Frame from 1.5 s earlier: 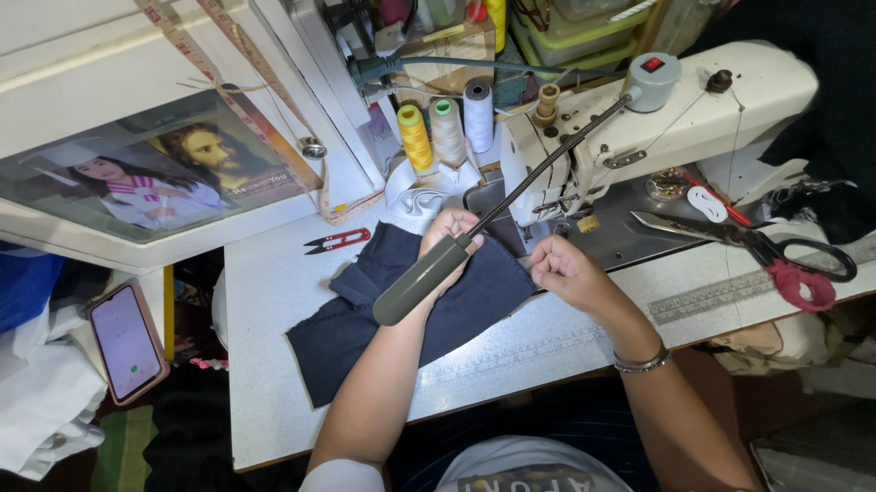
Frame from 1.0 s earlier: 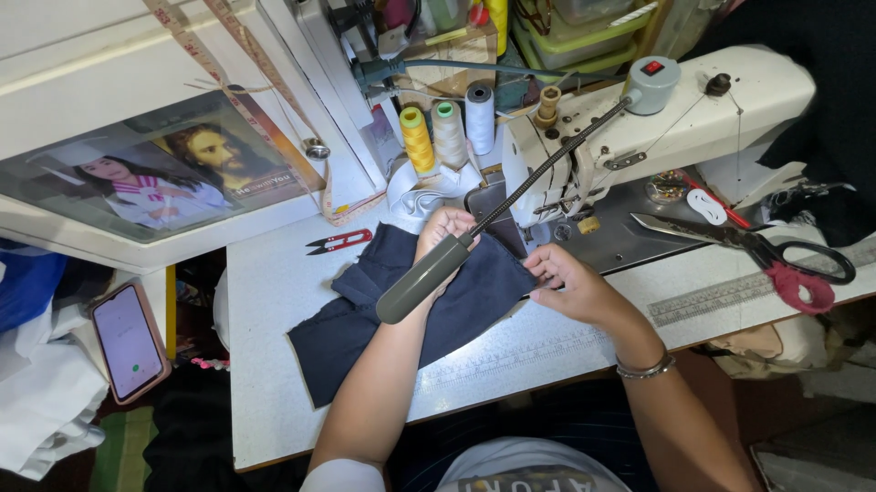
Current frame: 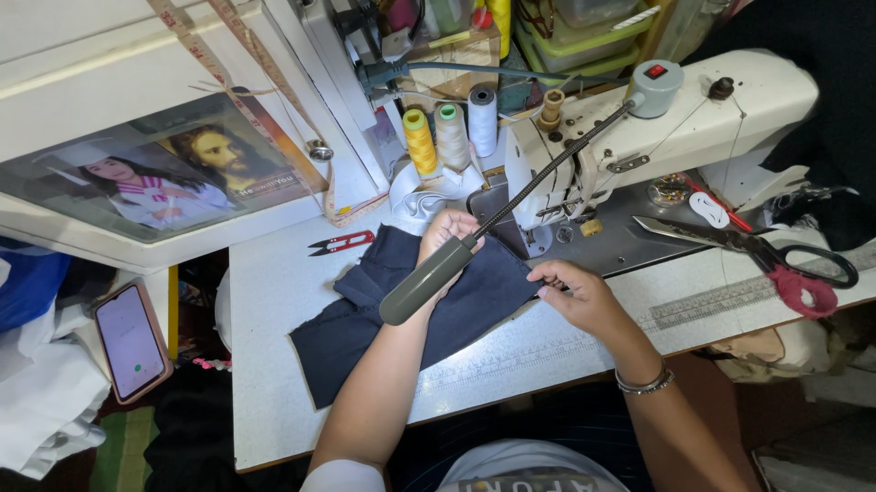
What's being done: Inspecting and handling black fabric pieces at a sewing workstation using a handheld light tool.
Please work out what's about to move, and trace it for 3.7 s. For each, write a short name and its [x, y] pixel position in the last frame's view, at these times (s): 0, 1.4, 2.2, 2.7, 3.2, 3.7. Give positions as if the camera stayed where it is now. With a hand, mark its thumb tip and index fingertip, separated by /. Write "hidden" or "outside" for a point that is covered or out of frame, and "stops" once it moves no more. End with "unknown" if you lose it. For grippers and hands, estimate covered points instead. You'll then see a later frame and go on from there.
black fabric piece: [438, 318] [412, 326] [411, 323] stops
left hand: [486, 234]/[474, 218] [528, 302]/[526, 275] [524, 291]/[525, 264] [523, 286]/[525, 260] stops
right hand: [540, 289]/[531, 276] [565, 297]/[545, 286] [549, 251]/[530, 249] [555, 259]/[539, 255] [553, 257]/[539, 255] [553, 253]/[533, 248]

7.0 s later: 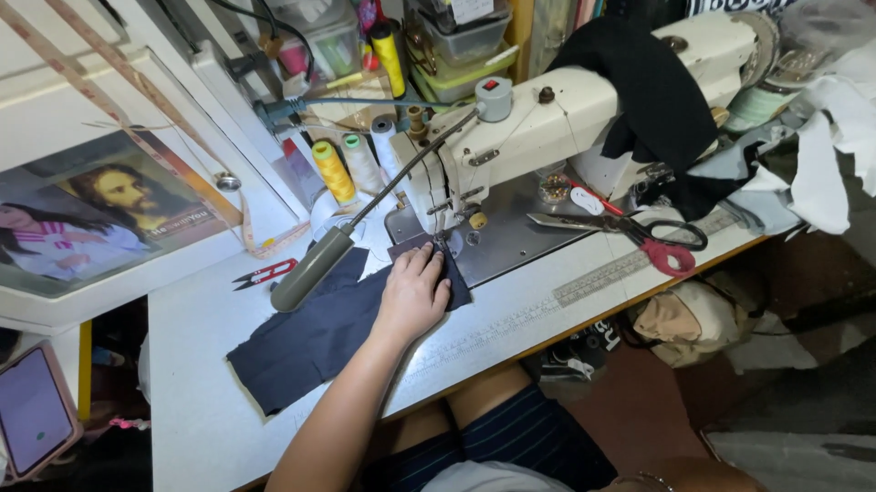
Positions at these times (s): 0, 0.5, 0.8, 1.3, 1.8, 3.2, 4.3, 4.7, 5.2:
left hand: [447, 282]/[442, 255] [450, 284]/[444, 256] [448, 283]/[445, 257] [447, 285]/[446, 261] [450, 283]/[447, 259] [447, 283]/[445, 259] [445, 275]/[443, 250] [439, 282]/[444, 264] [442, 283]/[446, 272]

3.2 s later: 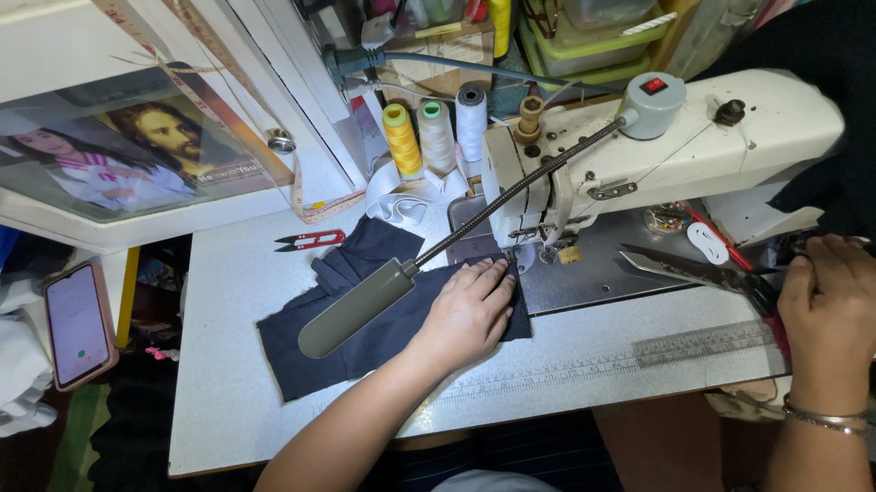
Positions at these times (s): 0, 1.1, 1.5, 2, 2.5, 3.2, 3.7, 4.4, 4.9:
black fabric piece: [386, 332] [384, 332] [380, 332] [382, 330] [378, 332] [376, 324] [377, 314] [372, 267] [370, 267]
left hand: [509, 310]/[513, 280] [508, 297]/[512, 267] [498, 302]/[509, 282] [501, 304]/[509, 292] [502, 309]/[506, 295] [500, 300]/[504, 286] [499, 285]/[501, 268] [495, 275]/[501, 279] [491, 278]/[501, 282]
right hand: [809, 255]/[813, 239] [806, 262]/[833, 233] [746, 363]/[750, 337] [529, 313]/[523, 310] [535, 318]/[525, 313] [538, 309]/[522, 303] [539, 297]/[520, 285] stops

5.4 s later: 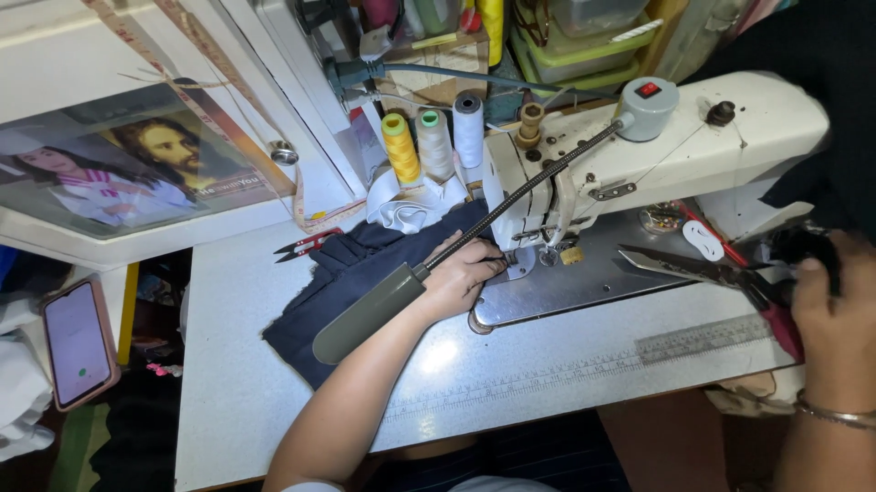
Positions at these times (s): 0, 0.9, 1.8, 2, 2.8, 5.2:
black fabric piece: [376, 271] [374, 272] [374, 272] [374, 271] [349, 290] [369, 327]
left hand: [489, 266]/[506, 270] [482, 262]/[505, 264] [485, 265]/[507, 268] [482, 261]/[504, 264] [488, 267]/[505, 269] [494, 304]/[490, 301]
right hand: [809, 264]/[831, 234] [809, 252]/[803, 243] [809, 251]/[824, 229] stops

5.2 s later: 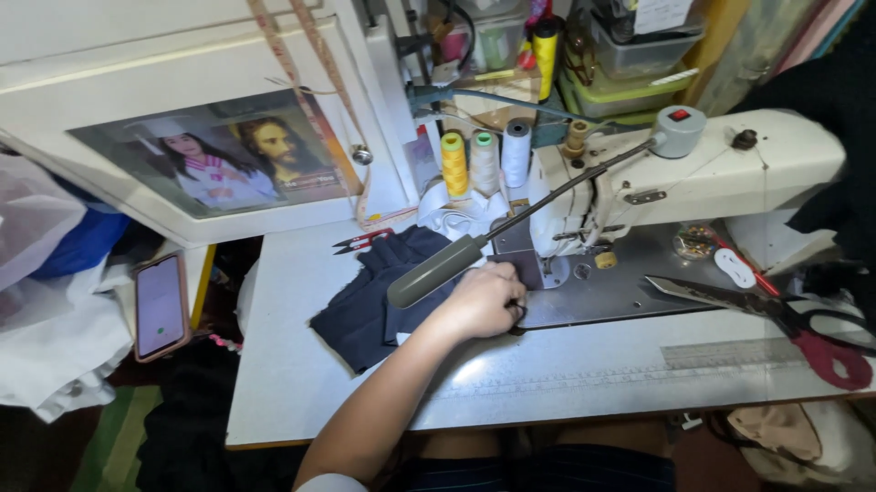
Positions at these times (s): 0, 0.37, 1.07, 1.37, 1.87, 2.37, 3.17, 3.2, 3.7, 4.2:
black fabric piece: [404, 321] [394, 312] [377, 317] [374, 303] [393, 310] [392, 309] [377, 301] [376, 301] [371, 295] [427, 334]
red thread snips: [363, 242] [363, 242] [338, 240] [400, 266] [538, 326] [520, 310] [496, 302] [495, 302] [550, 301] [607, 301]
left hand: [522, 313]/[517, 310] [522, 334]/[522, 326] [507, 327]/[520, 320] [515, 322]/[537, 299] [510, 328]/[536, 284] [505, 329]/[531, 287] [476, 333]/[485, 302] [476, 334]/[485, 302] [468, 332]/[479, 304] [495, 294]/[499, 267]

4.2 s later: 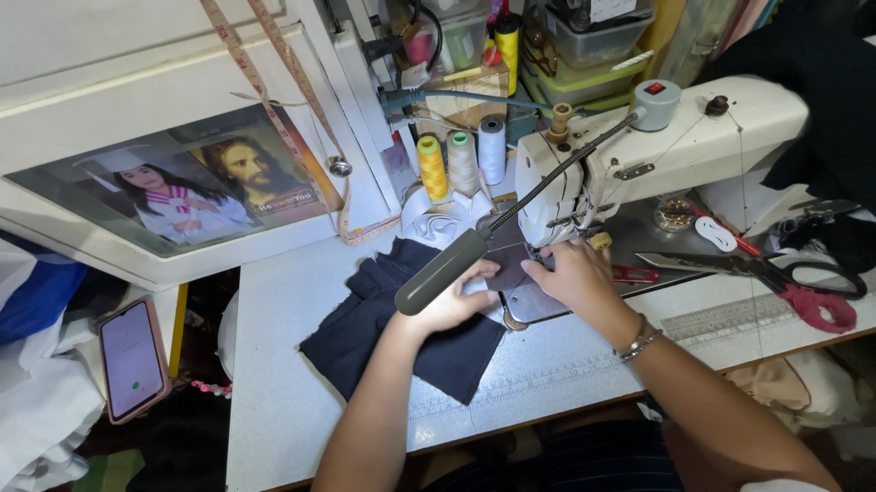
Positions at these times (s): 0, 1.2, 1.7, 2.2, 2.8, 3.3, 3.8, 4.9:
black fabric piece: [431, 348] [411, 331] [411, 331] [411, 331] [389, 336] [376, 324] stops
red thread snips: [630, 275] [630, 275] [630, 275] [630, 275] [596, 303] [449, 309] hidden hidden
right hand: [527, 261]/[545, 257] [599, 240]/[606, 228] [596, 241]/[603, 229] [615, 232]/[622, 219] [611, 294]/[597, 289] [455, 316]/[457, 295] [454, 270]/[466, 278] [474, 258]/[467, 266]

